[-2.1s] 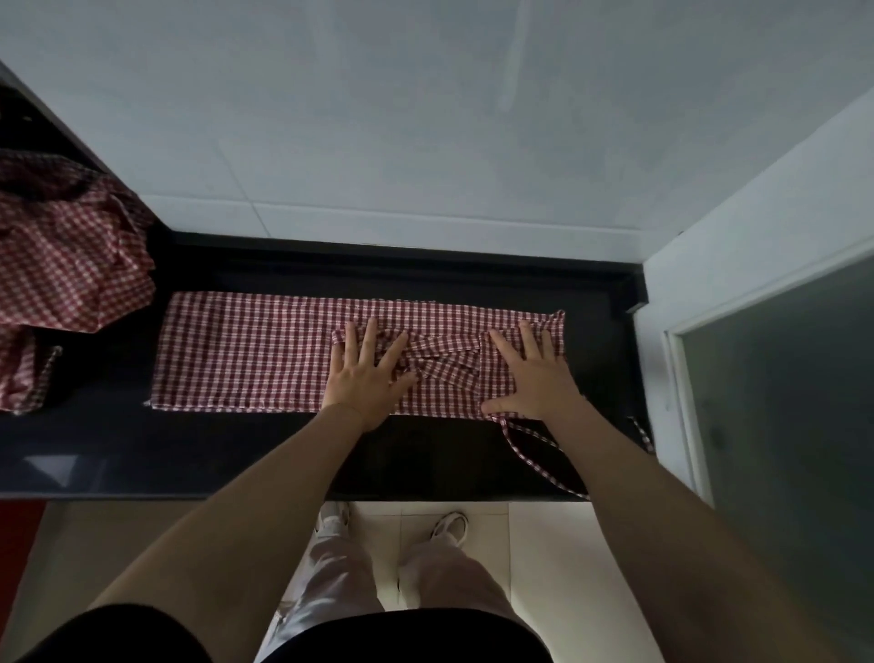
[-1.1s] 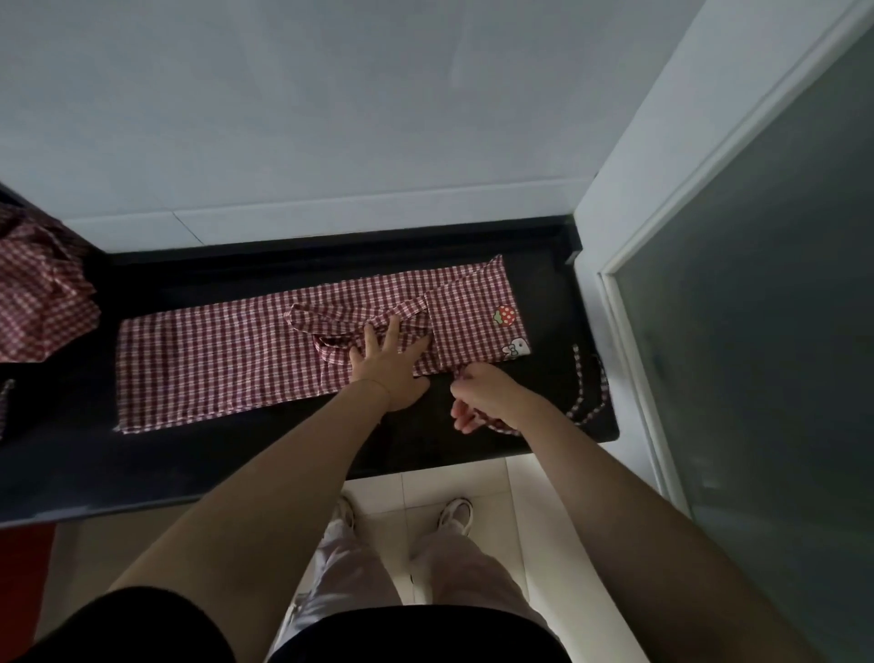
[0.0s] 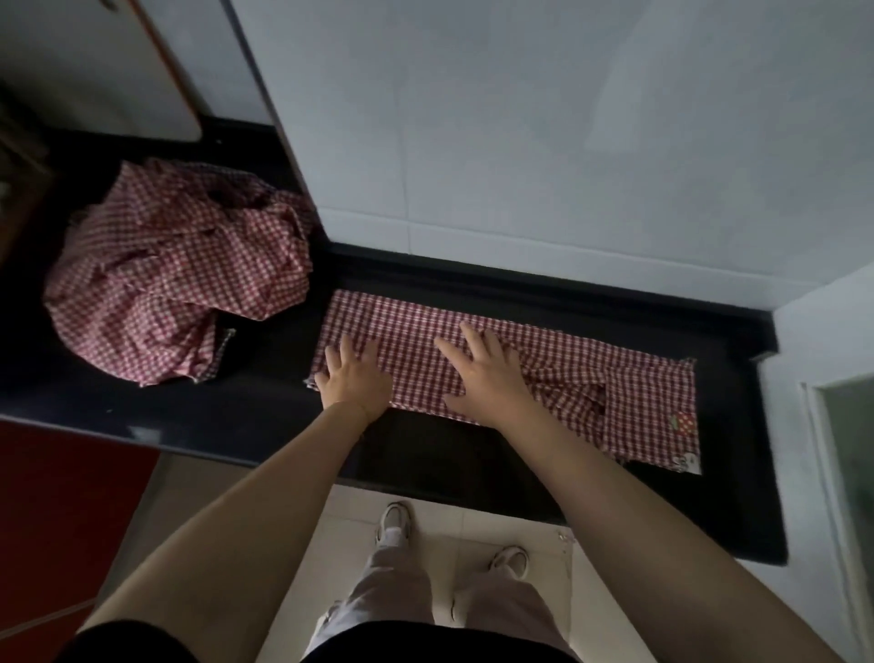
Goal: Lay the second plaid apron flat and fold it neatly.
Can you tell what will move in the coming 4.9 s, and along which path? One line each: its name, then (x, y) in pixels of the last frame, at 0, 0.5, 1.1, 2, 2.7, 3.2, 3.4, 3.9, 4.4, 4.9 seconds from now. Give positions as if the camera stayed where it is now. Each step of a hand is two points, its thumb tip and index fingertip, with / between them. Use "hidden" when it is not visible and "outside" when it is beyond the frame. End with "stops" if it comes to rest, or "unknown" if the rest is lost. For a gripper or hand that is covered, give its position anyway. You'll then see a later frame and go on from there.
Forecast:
red plaid apron with straps: (508, 376) (484, 366) (477, 362) (592, 394) (595, 393) (571, 395) (575, 396) (574, 399) (605, 393) (588, 390)
left hand: (379, 374)/(370, 341) (330, 323)/(324, 340) (397, 314)/(407, 286) (604, 381)/(598, 344) (609, 382)/(589, 337) (607, 409)/(592, 352) (610, 411)/(595, 353) (631, 443)/(623, 372) (619, 442)/(625, 359) (549, 376)/(536, 362)
right hand: (444, 393)/(440, 335) (405, 387)/(423, 318) (369, 277)/(381, 294) (680, 385)/(673, 403) (703, 370)/(699, 379) (680, 373)/(683, 393) (691, 377)/(693, 388) (687, 391)/(696, 391) (686, 389)/(681, 379) (626, 360)/(637, 369)

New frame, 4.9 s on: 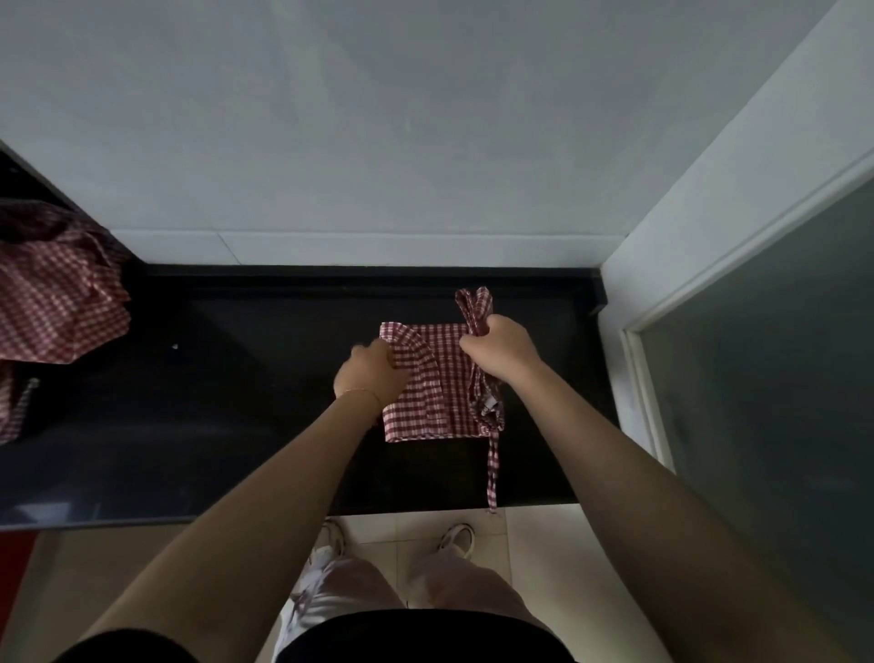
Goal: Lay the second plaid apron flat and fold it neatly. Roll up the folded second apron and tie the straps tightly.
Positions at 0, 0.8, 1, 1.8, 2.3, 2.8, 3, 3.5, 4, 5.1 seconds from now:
red plaid apron with straps: (442, 375) (430, 379) (430, 378) (420, 367) (402, 368) (395, 375) (398, 375) (396, 355) (294, 12) hidden
left hand: (401, 368)/(391, 356) (394, 372)/(379, 361) (432, 385)/(438, 345) (444, 415)/(417, 341) (411, 404)/(407, 358) (382, 362)/(380, 377) (380, 367)/(378, 381) (384, 326)/(395, 357) (281, 37)/(308, 49) unknown
right hand: (465, 339)/(474, 347) (433, 390)/(427, 340) (436, 407)/(430, 338) (434, 370)/(441, 361) (405, 390)/(408, 362) (399, 388)/(409, 380) (401, 402)/(439, 373) (392, 396)/(409, 367) (332, 110)/(343, 114) unknown

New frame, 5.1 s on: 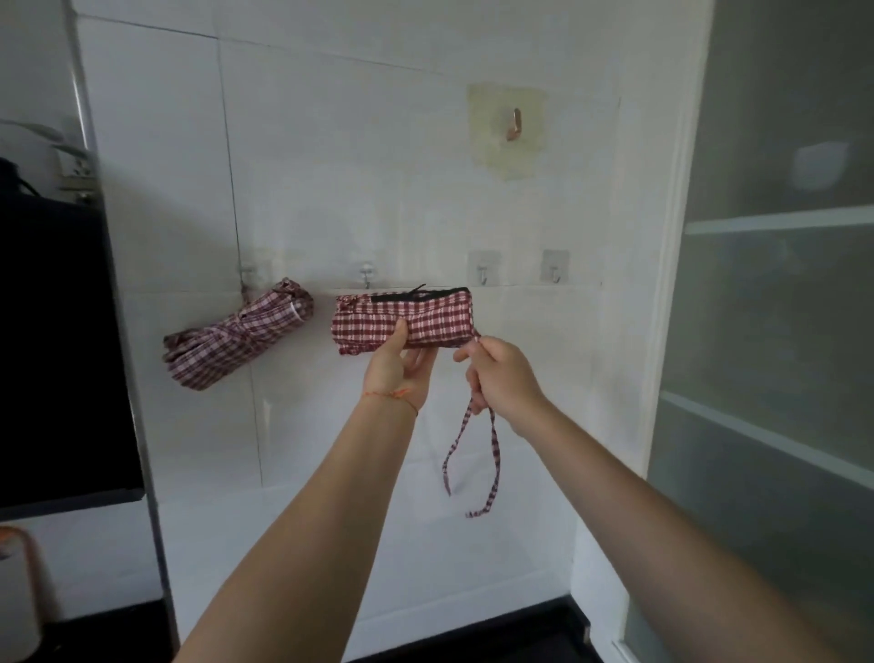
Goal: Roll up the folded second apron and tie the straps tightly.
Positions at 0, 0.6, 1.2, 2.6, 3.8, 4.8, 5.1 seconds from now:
red plaid apron with straps: (403, 320) (452, 313) (453, 366) (488, 467) (471, 495) (466, 437) (470, 411)
left hand: (417, 326)/(415, 324) (452, 319)/(460, 334) (461, 371)/(465, 379) (485, 444)/(484, 439) (472, 463)/(469, 461) (445, 423)/(460, 422) (452, 412)/(462, 404)
right hand: (475, 346)/(458, 363) (491, 363)/(491, 376) (510, 399)/(517, 395) (512, 398)/(496, 396) (503, 418)/(498, 417) (511, 409)/(502, 421) (507, 446)/(502, 443)

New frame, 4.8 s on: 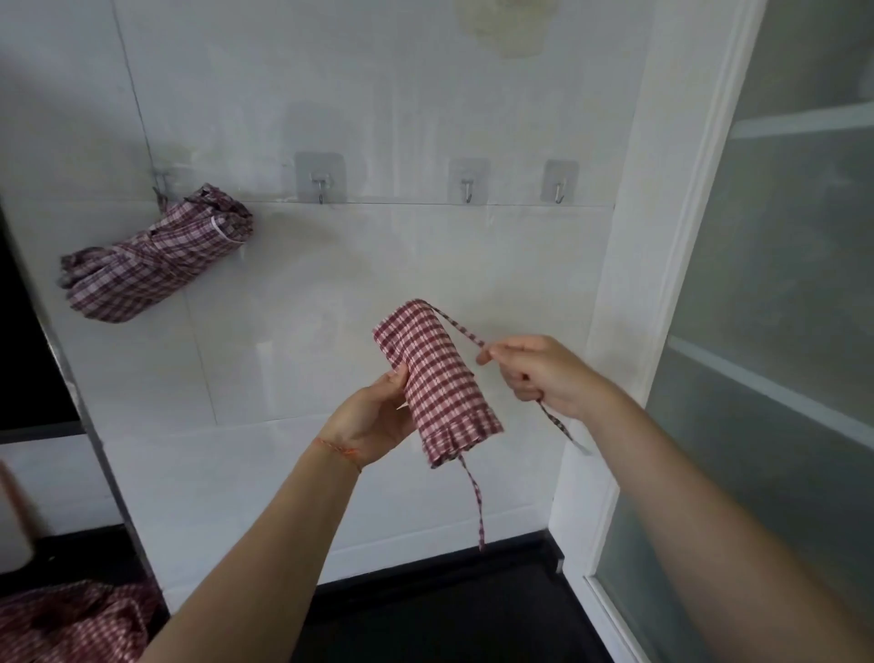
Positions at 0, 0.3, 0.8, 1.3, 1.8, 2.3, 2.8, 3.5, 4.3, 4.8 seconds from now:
red plaid apron with straps: (437, 383) (442, 353) (432, 349) (453, 391) (446, 409) (458, 402) (456, 439) (435, 421) (454, 367) (464, 415)
left hand: (411, 367)/(431, 366) (421, 354)/(434, 345) (413, 350)/(416, 346) (430, 374)/(427, 377) (434, 384)/(429, 382) (444, 379)/(445, 385) (444, 440)/(451, 404) (428, 423)/(429, 386) (434, 374)/(431, 376) (451, 407)/(460, 396)
right hand: (491, 353)/(480, 366) (484, 393)/(477, 391) (454, 427)/(445, 441) (484, 362)/(489, 372) (448, 377)/(453, 385) (476, 366)/(484, 384) (499, 367)/(462, 333) (499, 356)/(492, 372) (464, 420)/(471, 435) (504, 394)/(488, 395)

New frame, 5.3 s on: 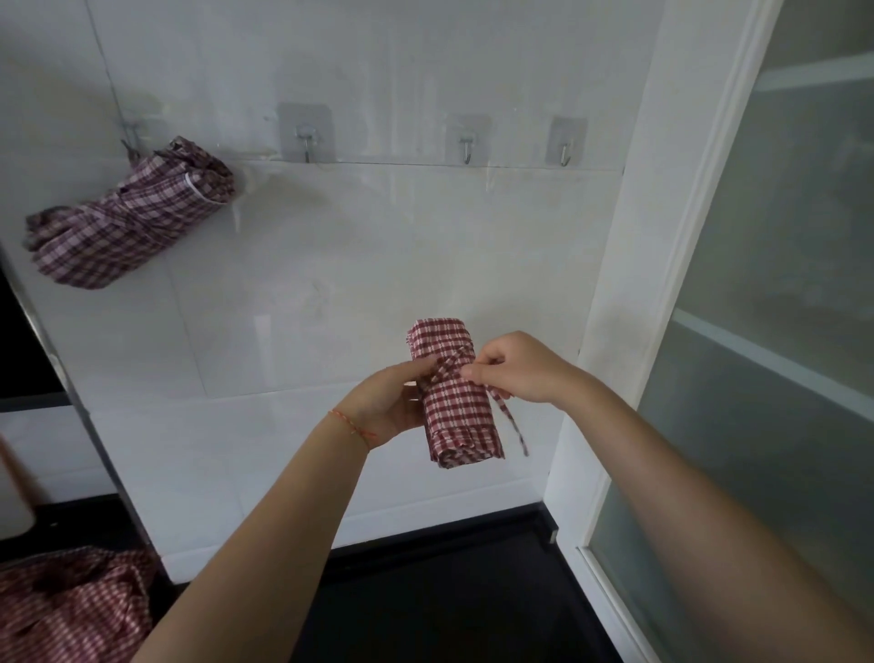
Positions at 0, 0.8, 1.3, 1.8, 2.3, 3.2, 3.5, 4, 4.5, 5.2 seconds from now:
red plaid apron with straps: (455, 392) (439, 469) (445, 604) (460, 630) (474, 622) (463, 618) (454, 597) (459, 600) (468, 638) (469, 639)
left hand: (444, 363)/(450, 372) (432, 464)/(437, 471) (442, 574)/(445, 570) (449, 609)/(459, 610) (472, 619)/(467, 591) (462, 616)/(454, 583) (452, 593)/(440, 568) (449, 595)/(444, 574) (457, 619)/(463, 621) (461, 595)/(462, 590)
right hand: (459, 369)/(477, 385) (456, 424)/(460, 443) (440, 559)/(445, 576) (448, 576)/(453, 599) (474, 585)/(492, 588) (500, 637)/(499, 641) (498, 583)/(504, 594) (466, 588)/(477, 606) (462, 603)/(467, 624) (472, 626)/(476, 640)

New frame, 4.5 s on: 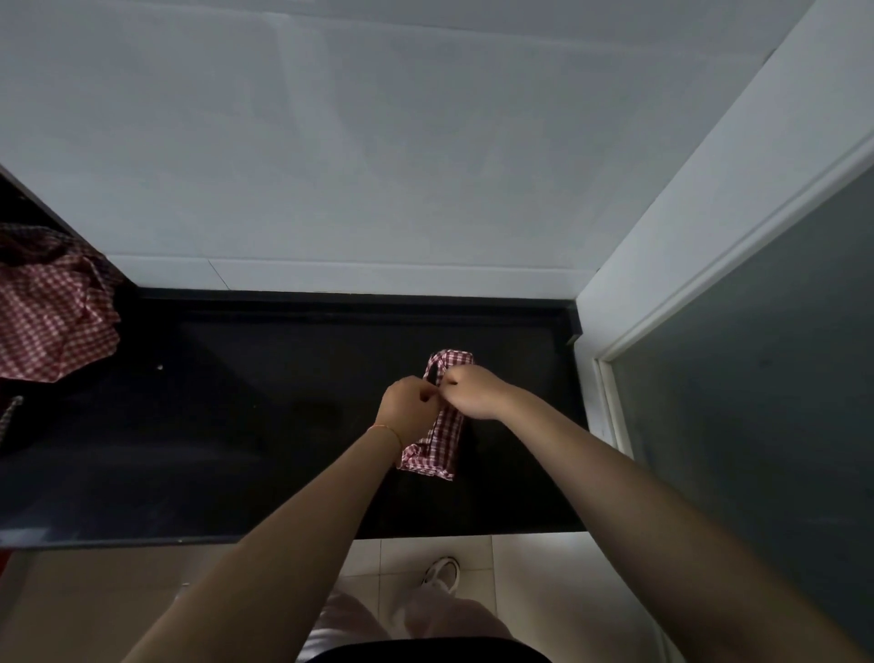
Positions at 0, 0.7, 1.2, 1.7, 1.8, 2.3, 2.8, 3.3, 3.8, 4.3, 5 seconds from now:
red plaid apron with straps: (438, 414) (438, 416) (435, 417) (445, 413) (441, 412) (437, 411) (436, 411) (445, 411) (446, 414) (456, 415) (448, 406)
left hand: (431, 394)/(439, 397) (440, 376)/(442, 372) (450, 391)/(462, 381) (445, 378)/(455, 380) (440, 374)/(450, 375) (445, 375)/(454, 378) (431, 381)/(435, 379) (413, 391)/(406, 392) (427, 404)/(427, 416) (441, 399)/(443, 423) (442, 385)/(452, 383)
right hand: (439, 383)/(441, 402) (444, 406)/(446, 418) (450, 376)/(449, 390) (459, 372)/(462, 389) (459, 374)/(461, 393) (440, 378)/(448, 364) (450, 391)/(446, 386) (486, 389)/(482, 392) (469, 389)/(467, 383) (473, 388)/(469, 381) (466, 382)/(463, 381)

